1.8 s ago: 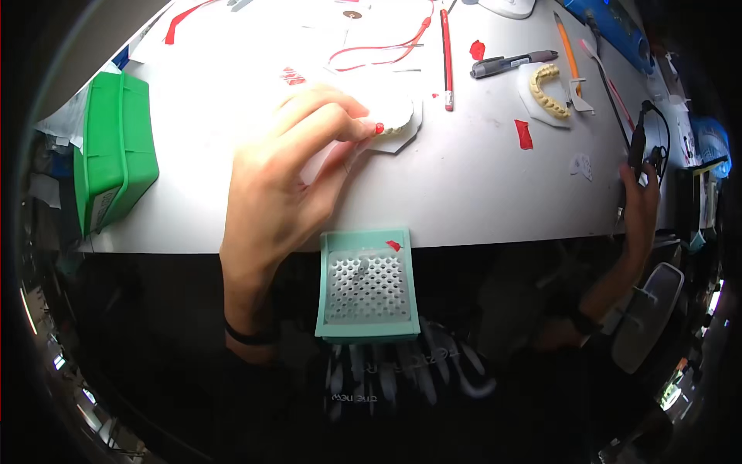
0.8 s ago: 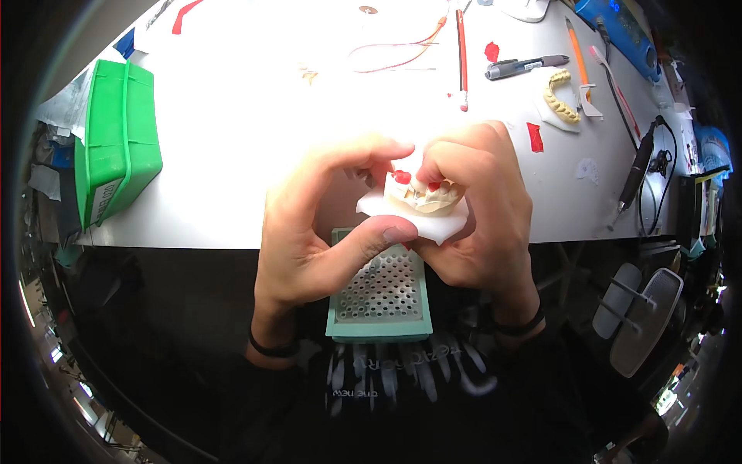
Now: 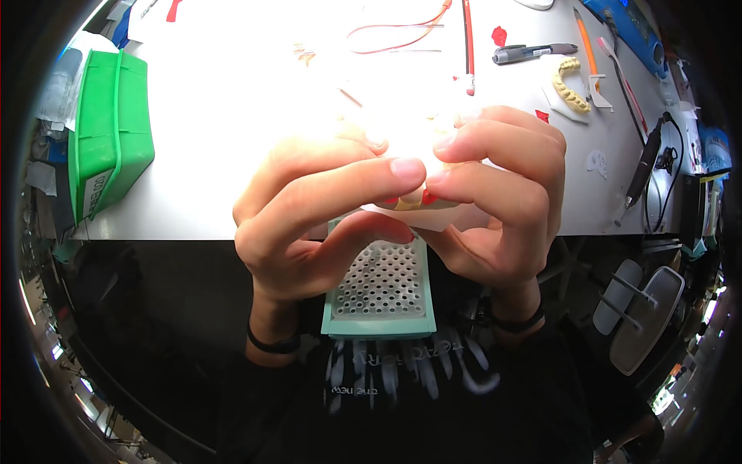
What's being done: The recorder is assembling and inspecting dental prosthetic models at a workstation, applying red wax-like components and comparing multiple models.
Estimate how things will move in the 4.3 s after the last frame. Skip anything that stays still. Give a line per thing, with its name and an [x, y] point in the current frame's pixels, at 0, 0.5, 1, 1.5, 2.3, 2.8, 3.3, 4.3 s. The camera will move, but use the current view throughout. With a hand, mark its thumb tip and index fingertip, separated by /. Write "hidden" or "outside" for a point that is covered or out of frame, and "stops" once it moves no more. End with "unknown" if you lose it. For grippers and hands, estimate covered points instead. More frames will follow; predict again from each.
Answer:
dental model with red wax crowns: [417, 195] [409, 171] [409, 176] [410, 175] [417, 174] [416, 161] [429, 151] [423, 148]
left hand: [413, 242]/[389, 164] [416, 206]/[393, 140] [419, 210]/[408, 129] [408, 212]/[359, 100] [413, 214]/[390, 130] [410, 207]/[397, 140] [416, 220]/[398, 166] [408, 212]/[399, 160]
right hand: [377, 200]/[437, 168] [390, 206]/[435, 161] [436, 181]/[437, 169] [432, 216]/[429, 151] [413, 190]/[425, 144] [428, 186]/[441, 142] [408, 190]/[438, 150] [417, 183]/[437, 149]

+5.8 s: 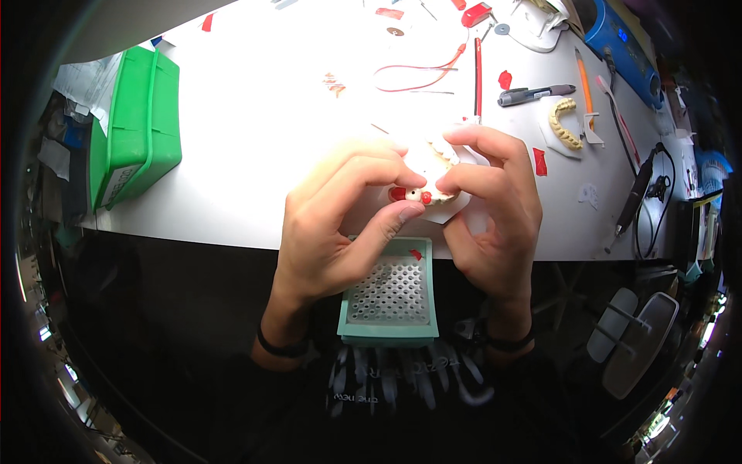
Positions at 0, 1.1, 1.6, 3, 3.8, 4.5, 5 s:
dental model with red wax crowns: [427, 176] [420, 196] [404, 169] [425, 155] [419, 168] [414, 180] [414, 177]
yellow dental arch model on white base: [562, 125] [562, 125] [562, 125] [562, 125] [325, 147] [301, 140] [308, 134]
left hand: [410, 204]/[410, 180] [407, 214]/[401, 188] [391, 180]/[375, 146] [405, 179]/[407, 142] [325, 204]/[327, 106] [252, 105]/[298, 68] [336, 99]/[343, 64]
right hand: [454, 192]/[442, 176] [454, 239]/[461, 147] [386, 200]/[401, 126] [490, 170]/[544, 106] [368, 206]/[368, 152] [410, 198]/[424, 138] [404, 203]/[420, 137]

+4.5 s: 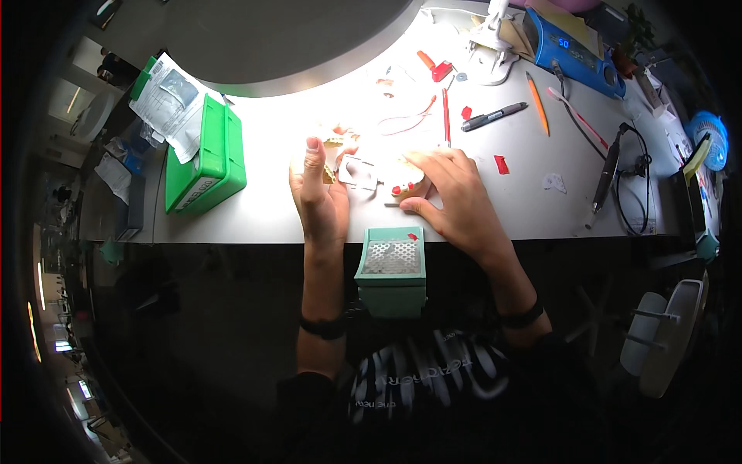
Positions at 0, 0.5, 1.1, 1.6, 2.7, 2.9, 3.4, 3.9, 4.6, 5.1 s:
yellow dental arch model on white base: [334, 160] [338, 154] hidden hidden [378, 145] [393, 154] stops
left hand: [307, 139]/[330, 121] [351, 134]/[355, 117] [378, 138]/[376, 120] [375, 142]/[369, 121] [365, 150]/[351, 118] [355, 158]/[335, 126] [300, 211]/[279, 205] [303, 219]/[294, 198] [306, 213]/[286, 197] [305, 216]/[296, 209]
right hand: [408, 202]/[411, 159] [403, 204]/[408, 159] [401, 196]/[409, 153] [391, 197]/[389, 180] [399, 165]/[407, 145] [447, 189]/[450, 178] [540, 357]/[544, 353] [587, 256]/[620, 240] [564, 216]/[595, 209] [568, 219]/[598, 209]

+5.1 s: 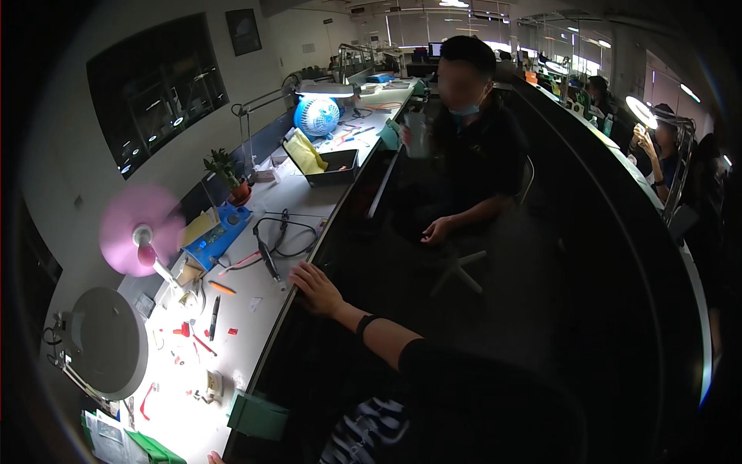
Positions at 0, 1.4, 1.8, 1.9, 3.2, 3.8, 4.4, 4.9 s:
left hand: [234, 459]/[222, 457] outside [260, 463]/outside [257, 463]/[245, 463] [199, 415]/[187, 416] [205, 420]/[192, 422] [235, 461]/outside [227, 455]/[210, 449]

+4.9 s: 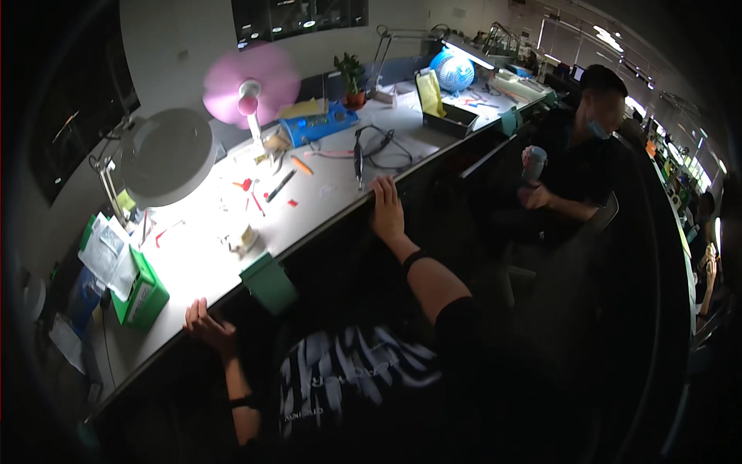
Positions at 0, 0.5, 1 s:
left hand: [213, 312]/[201, 299] [215, 317]/[203, 301] [183, 382]/[163, 383]

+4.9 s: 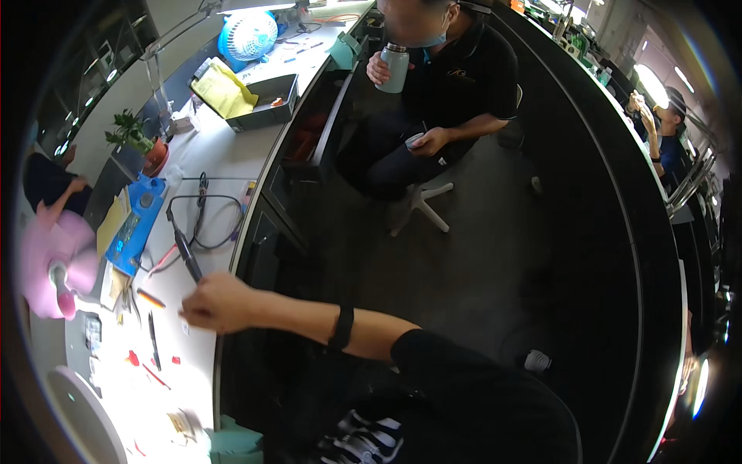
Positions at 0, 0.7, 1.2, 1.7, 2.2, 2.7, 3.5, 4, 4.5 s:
left hand: outside outside/[159, 461] [144, 462]/[140, 457] [139, 419]/[137, 413] [147, 385]/[147, 379] [163, 433]/[162, 428] [174, 423]/[177, 419] [189, 417]/[193, 415] [212, 457]/[217, 457]
right hand: [187, 315]/[204, 313] [183, 356]/[203, 354] [190, 365]/[204, 363] [188, 346]/[201, 351] [190, 345]/[202, 350] [194, 359]/[202, 357] [396, 399]/[391, 394] [384, 390]/[381, 384] [366, 396]/[366, 388]

